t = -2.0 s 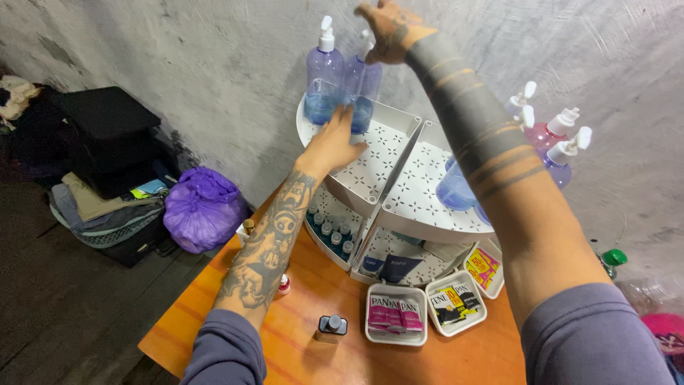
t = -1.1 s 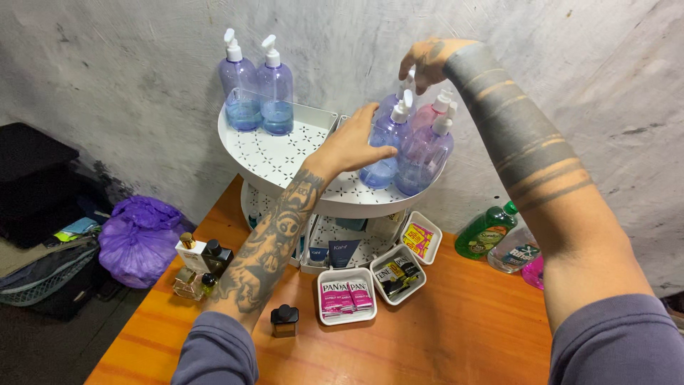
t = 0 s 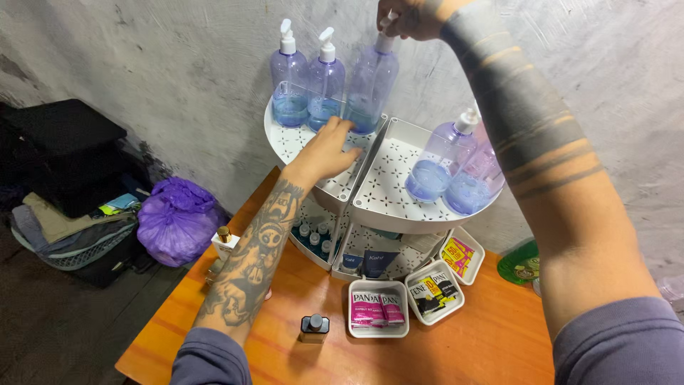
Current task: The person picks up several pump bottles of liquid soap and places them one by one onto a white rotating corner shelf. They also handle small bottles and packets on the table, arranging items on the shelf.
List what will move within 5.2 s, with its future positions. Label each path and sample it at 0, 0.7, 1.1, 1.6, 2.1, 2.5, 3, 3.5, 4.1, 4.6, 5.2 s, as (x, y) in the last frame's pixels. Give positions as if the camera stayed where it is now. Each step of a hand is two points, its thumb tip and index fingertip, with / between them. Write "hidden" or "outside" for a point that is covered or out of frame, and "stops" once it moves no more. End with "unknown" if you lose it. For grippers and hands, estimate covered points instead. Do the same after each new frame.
purple pump bottle with blue soap: (371, 88) (367, 107) stops
purple pump bottle with blue soap: (438, 164) (438, 164) (438, 164) (426, 161) (389, 100) (333, 111) (287, 108) stops
purple pump bottle with blue soap: (476, 180) (476, 180) (476, 180) (476, 180) (476, 180) (476, 180) (476, 180) (476, 180) (476, 180) (512, 189) (436, 128)
left hand: (357, 152)/(350, 124) (352, 149)/(347, 114) (395, 146)/(402, 133) (403, 173)/(413, 158) (365, 137)/(372, 94) (320, 137)/(311, 98) (300, 127)/(268, 87) (288, 128)/(250, 89) (406, 125)/(405, 92) (482, 163)/(477, 124) (402, 144)/(391, 100)
right hand: (383, 27)/(379, 23) (425, 43)/(421, 27) (498, 105)/(461, 91) (449, 125)/(437, 113) (412, 54)/(401, 40) (338, 66)/(327, 56) (294, 75)/(281, 65) (298, 66)/(261, 23) (521, 80)/(491, 60) (517, 142)/(498, 125) (463, 63)/(442, 55)

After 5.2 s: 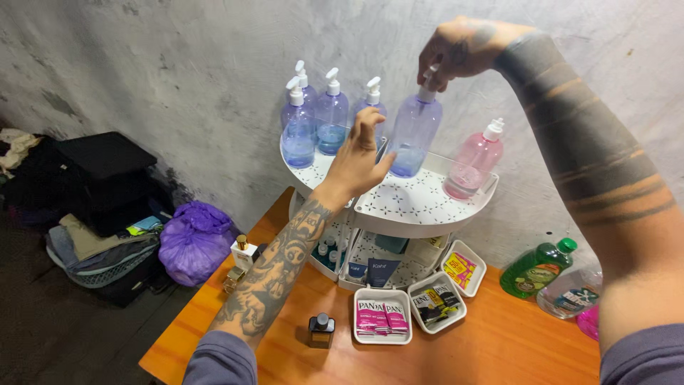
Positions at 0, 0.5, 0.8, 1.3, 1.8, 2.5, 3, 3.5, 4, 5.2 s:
purple pump bottle with blue soap: (413, 136) (330, 133) stops
pink pump bottle: (473, 165) (473, 165) (473, 165) (473, 165) (473, 165) (448, 134) (367, 127) (369, 125) (361, 146) (344, 198)
left hand: (392, 155)/(381, 118) (342, 167)/(337, 148) (345, 170)/(334, 143) (351, 159)/(345, 137) (429, 168)/(429, 146) (379, 179)/(384, 158) (346, 173)/(354, 148) (346, 176)/(348, 147) (345, 181)/(342, 153) (293, 272)/(300, 249)
right hand: (438, 87)/(422, 81) (339, 105)/(330, 98) (334, 105)/(325, 97) (384, 77)/(370, 50) (506, 132)/(498, 101) (454, 110)/(463, 97) (372, 98)/(375, 82) (370, 87)/(387, 83) (356, 118)/(370, 101) (362, 202)/(367, 190)

